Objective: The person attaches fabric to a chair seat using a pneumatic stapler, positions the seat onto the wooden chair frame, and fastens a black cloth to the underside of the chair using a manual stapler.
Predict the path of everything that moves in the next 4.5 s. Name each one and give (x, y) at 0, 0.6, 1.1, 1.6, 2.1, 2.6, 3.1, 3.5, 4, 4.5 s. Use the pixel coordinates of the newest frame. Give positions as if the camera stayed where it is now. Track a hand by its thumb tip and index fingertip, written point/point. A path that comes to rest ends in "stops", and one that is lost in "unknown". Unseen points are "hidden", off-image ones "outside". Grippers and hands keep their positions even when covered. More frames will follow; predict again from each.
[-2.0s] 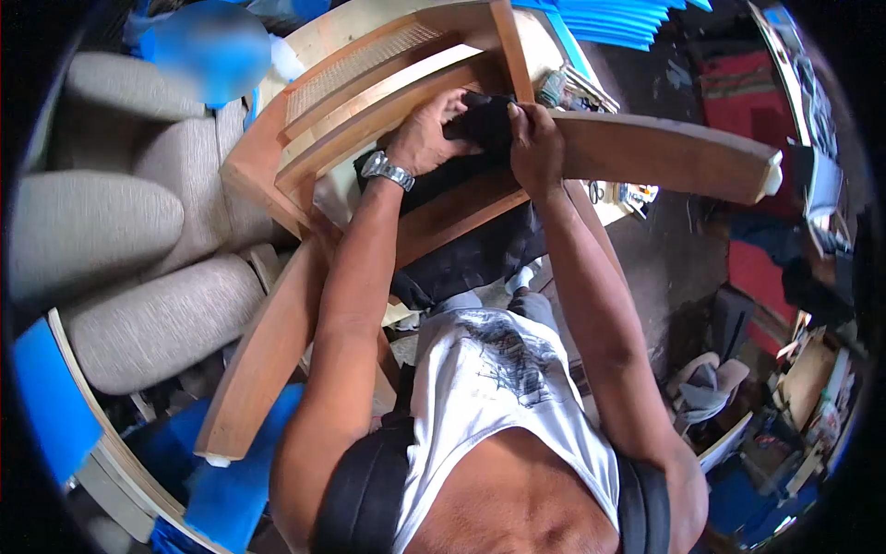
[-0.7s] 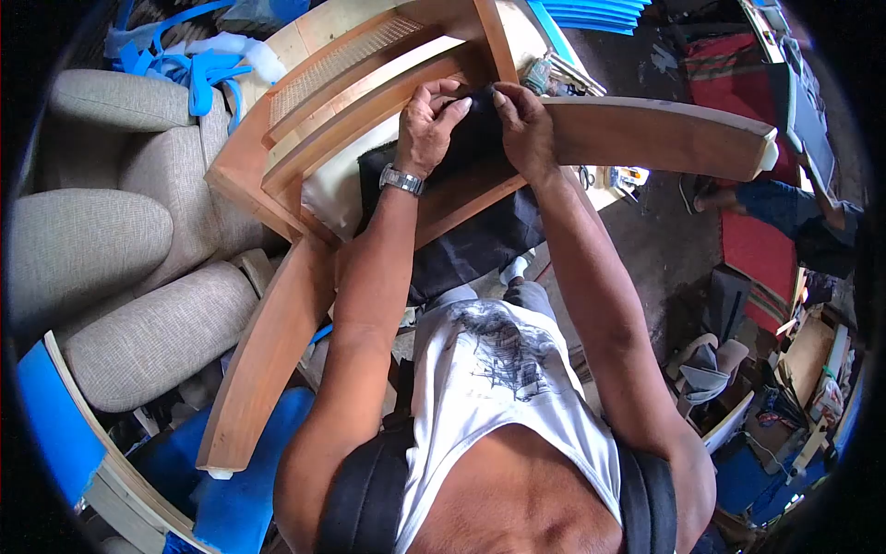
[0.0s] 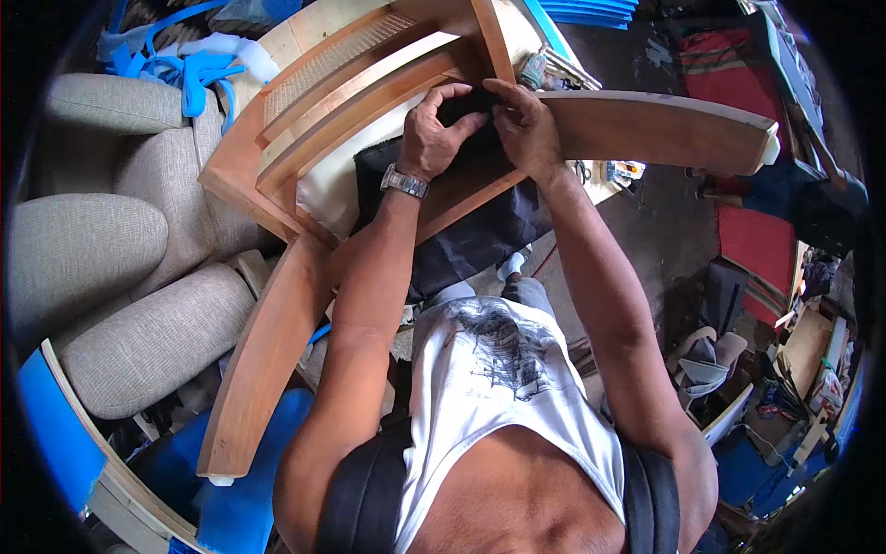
wooden chair frame: (411, 204) (411, 204) (411, 204) (411, 204) (444, 186) (414, 161) (399, 170) stops
black cloth: (454, 198) (482, 217) (474, 201) (474, 203) (466, 192) (448, 169) (440, 173) (436, 165) (429, 165) (426, 168)
yellow and silver manual stapler: (624, 170) (624, 170) (622, 166) (621, 168) (666, 214) (533, 159) (472, 121) (478, 110) (479, 115) (470, 109)
left hand: (479, 113)/(470, 95) (461, 106)/(454, 102) (466, 88)/(458, 86) (472, 81)/(463, 77) (471, 79)/(467, 77) (465, 74)/(450, 64) (461, 72)/(433, 56) (464, 73)/(430, 50) (453, 63)/(428, 45) (456, 72)/(431, 45)
right hand: (501, 109)/(487, 85) (581, 238)/(571, 222) (611, 195)/(616, 172) (607, 183)/(620, 166) (668, 216)/(664, 208) (541, 159)/(531, 152) (472, 92)/(465, 90) (478, 90)/(474, 86) (478, 92)/(475, 90) (465, 100)/(472, 106)

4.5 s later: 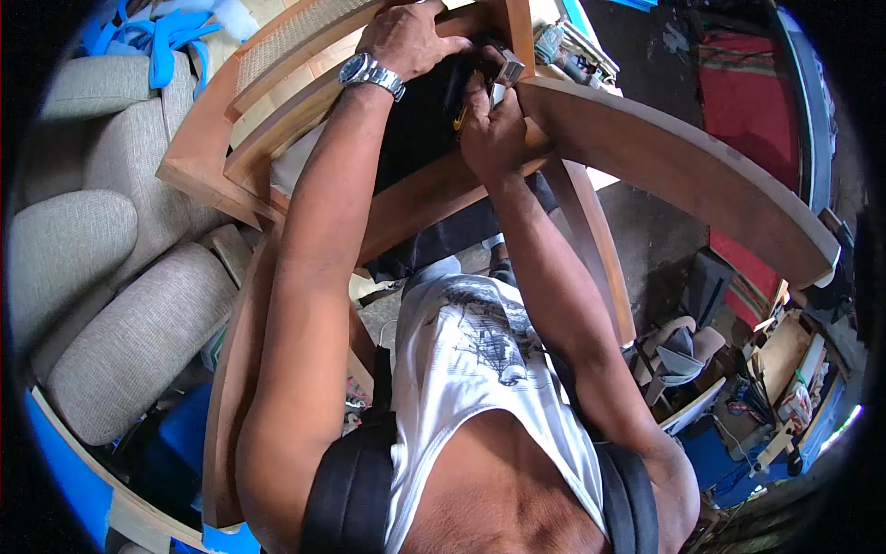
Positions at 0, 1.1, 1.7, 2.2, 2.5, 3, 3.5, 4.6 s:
wooden chair frame: (395, 177) (391, 172) (415, 172) (412, 170) (425, 173) (418, 174) (408, 176) (434, 176)
yellow and silver manual stapler: (480, 90) (475, 101) (450, 77) (448, 88) (455, 89) (450, 80) (447, 75) (467, 73)
left hand: (467, 44)/(440, 8) (467, 46)/(438, 14) (462, 44)/(408, 30) (472, 44)/outside stops
right hand: (477, 81)/(483, 87) (489, 67)/(473, 70) (501, 50)/(458, 57) (506, 63)/(465, 63) (504, 62)/(465, 66) (495, 50)/(458, 55) (497, 47)/(457, 59) (495, 34)/(465, 60)

